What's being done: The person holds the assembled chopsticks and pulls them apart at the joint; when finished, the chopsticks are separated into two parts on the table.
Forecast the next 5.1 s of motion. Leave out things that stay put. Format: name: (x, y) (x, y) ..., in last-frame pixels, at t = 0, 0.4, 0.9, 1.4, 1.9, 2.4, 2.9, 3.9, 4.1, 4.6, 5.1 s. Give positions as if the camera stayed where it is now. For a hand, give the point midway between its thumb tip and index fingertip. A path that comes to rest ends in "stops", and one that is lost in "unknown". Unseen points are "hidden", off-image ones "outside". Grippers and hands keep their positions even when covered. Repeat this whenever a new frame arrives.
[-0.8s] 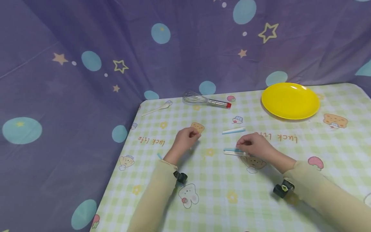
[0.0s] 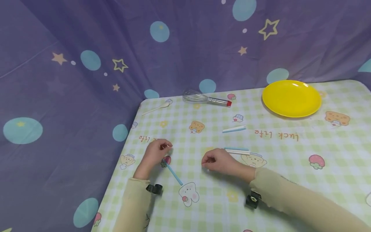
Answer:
blue chopstick tip half: (166, 165) (166, 165) (166, 163) (166, 162) (175, 159) (190, 150) (208, 143) (225, 145) (227, 147) (227, 147) (223, 143)
blue chopstick handle half: (177, 179) (177, 179) (178, 176) (180, 174) (191, 162) (208, 148) (226, 139) (239, 146) (238, 147) (237, 148) (240, 144)
left hand: (167, 147) (157, 157) (158, 158) (160, 158) (164, 159) (177, 152) (195, 146) (224, 145) (225, 146) (226, 146) (222, 142)
right hand: (199, 166) (184, 180) (180, 185) (185, 180) (194, 164) (211, 148) (230, 139) (234, 146) (232, 146) (231, 146) (233, 143)

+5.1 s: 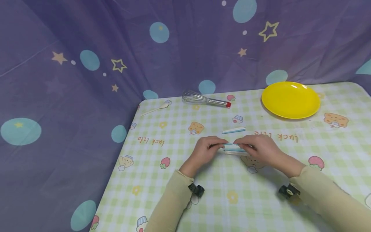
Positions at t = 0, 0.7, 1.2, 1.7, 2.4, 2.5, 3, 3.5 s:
blue chopstick tip half: (223, 144) (216, 135) (216, 132) (226, 133) (234, 133) stops
blue chopstick handle half: (240, 145) (248, 136) (246, 136) (238, 144) (233, 146) stops
left hand: (222, 144) (212, 135) (210, 134) (216, 135) (223, 134) stops
right hand: (233, 144) (244, 136) (244, 137) (238, 144) (233, 146) stops

